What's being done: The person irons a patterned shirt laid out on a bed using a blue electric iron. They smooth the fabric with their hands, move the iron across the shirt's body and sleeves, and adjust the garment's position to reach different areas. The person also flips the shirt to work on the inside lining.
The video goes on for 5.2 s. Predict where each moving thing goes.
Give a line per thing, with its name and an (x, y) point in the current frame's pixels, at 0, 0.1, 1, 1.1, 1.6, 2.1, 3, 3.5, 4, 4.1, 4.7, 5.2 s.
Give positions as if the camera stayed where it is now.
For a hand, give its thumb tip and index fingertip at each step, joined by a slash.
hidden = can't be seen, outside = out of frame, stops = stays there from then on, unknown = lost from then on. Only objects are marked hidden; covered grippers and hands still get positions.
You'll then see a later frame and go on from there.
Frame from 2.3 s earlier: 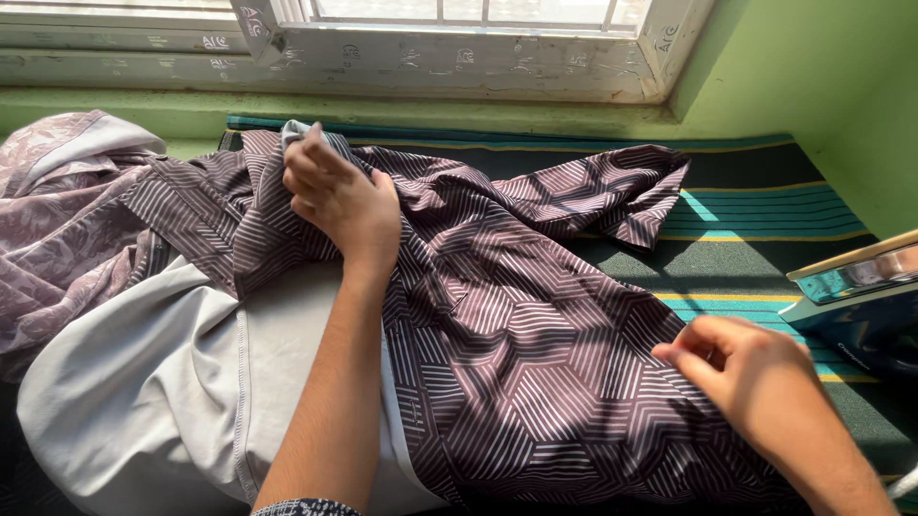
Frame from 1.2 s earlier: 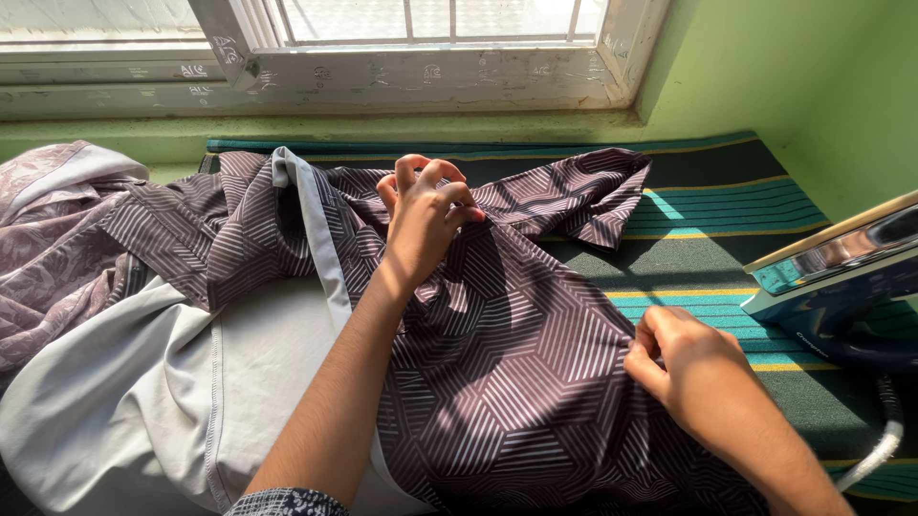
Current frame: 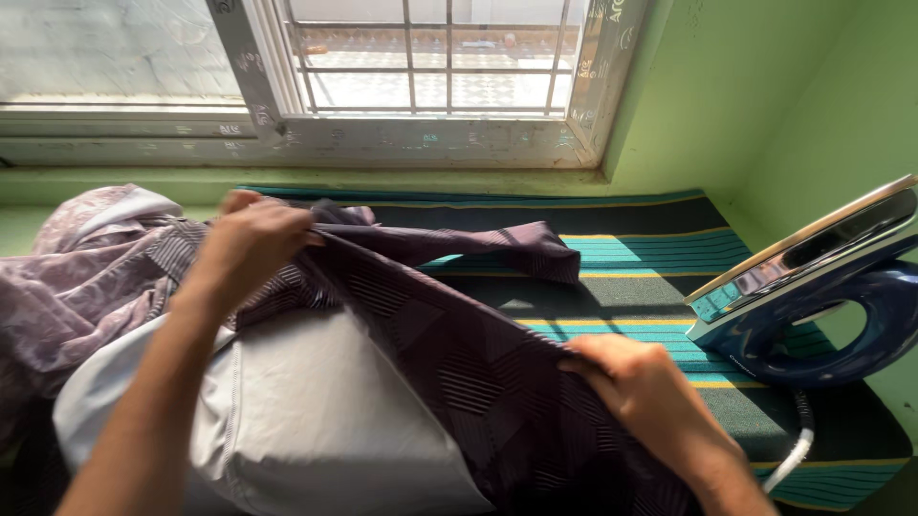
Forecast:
dark purple geometric-patterned shirt: (423, 351) (359, 354) (438, 380) (421, 381) (381, 338) (408, 395) (405, 393) (384, 388) (436, 364) (447, 351) (452, 334) (436, 332)
left hand: (308, 235)/(307, 228) (192, 220)/(177, 216) (140, 307)/(189, 296) (60, 293)/(108, 263) outside (108, 189)/(84, 160) (119, 222)/(103, 191) unknown
right hand: (565, 375)/(563, 346) (522, 412)/(505, 371) (807, 151)/(802, 130) (810, 142)/(806, 126) (788, 151)/(795, 124) (718, 278)/(736, 240) (744, 254)/(740, 247) (837, 292)/(814, 283) (649, 253)/(647, 252) (638, 256)/(638, 254) (617, 275)/(620, 261) (616, 273)/(622, 255)

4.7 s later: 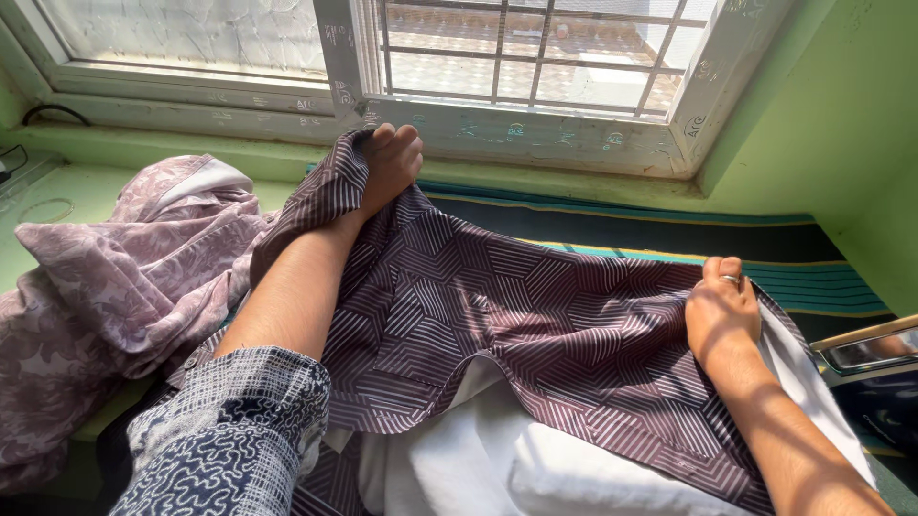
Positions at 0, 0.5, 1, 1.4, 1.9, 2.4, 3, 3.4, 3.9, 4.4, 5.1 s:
dark purple geometric-patterned shirt: (524, 351) (509, 348) (505, 351) (505, 340) (512, 353) (516, 355) (515, 359) (516, 355) (505, 351) (494, 366) (514, 373)
left hand: (400, 174)/(399, 172) (366, 237)/(354, 234) (289, 323)/(257, 319) (242, 149)/(229, 162) (301, 296)/(277, 318) (316, 252)/(326, 262) (213, 457)/(199, 455) (285, 371)/(279, 376) (249, 303)/(231, 309) (266, 301)/(262, 311) (254, 317)/(262, 326)
right hand: (712, 311)/(716, 295) (704, 306)/(713, 287) (701, 308)/(702, 294) (693, 303)/(697, 289) (694, 307)/(702, 292) (697, 305)/(706, 292) (699, 304)/(703, 292) (699, 305)/(704, 293) (698, 304)/(700, 290) (774, 406)/(794, 408) (849, 433)/(871, 455)

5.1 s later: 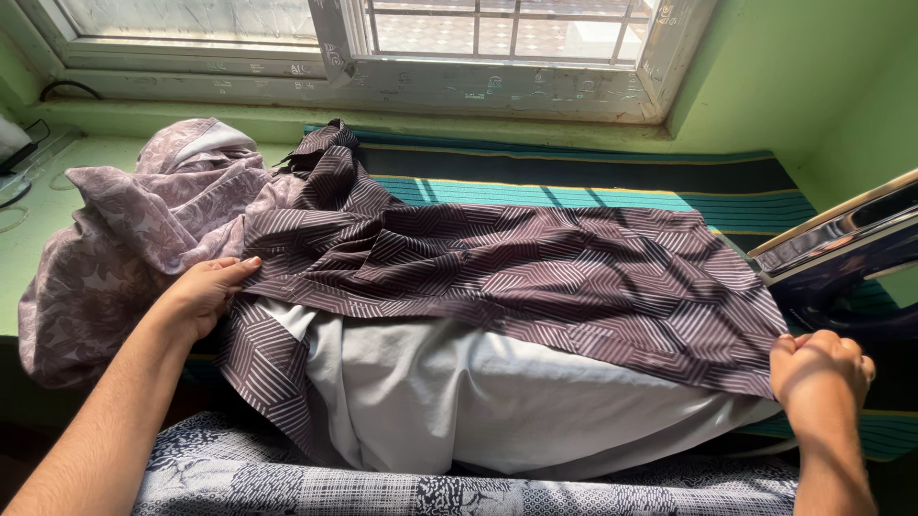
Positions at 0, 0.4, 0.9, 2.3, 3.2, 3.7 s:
dark purple geometric-patterned shirt: (488, 301) (482, 307) (500, 315) (491, 320) (467, 250) (483, 255)
left hand: (256, 262)/(263, 272) (263, 277)/(270, 289) (248, 254)/(233, 245) (303, 228)/(265, 227) (248, 46)/(242, 38) (316, 132)/(312, 121)
right hand: (778, 338)/(797, 355) (758, 330)/(794, 346) (784, 334)/(828, 341) (622, 233)/(622, 225) (695, 154)/(693, 151) (640, 176)/(649, 181)

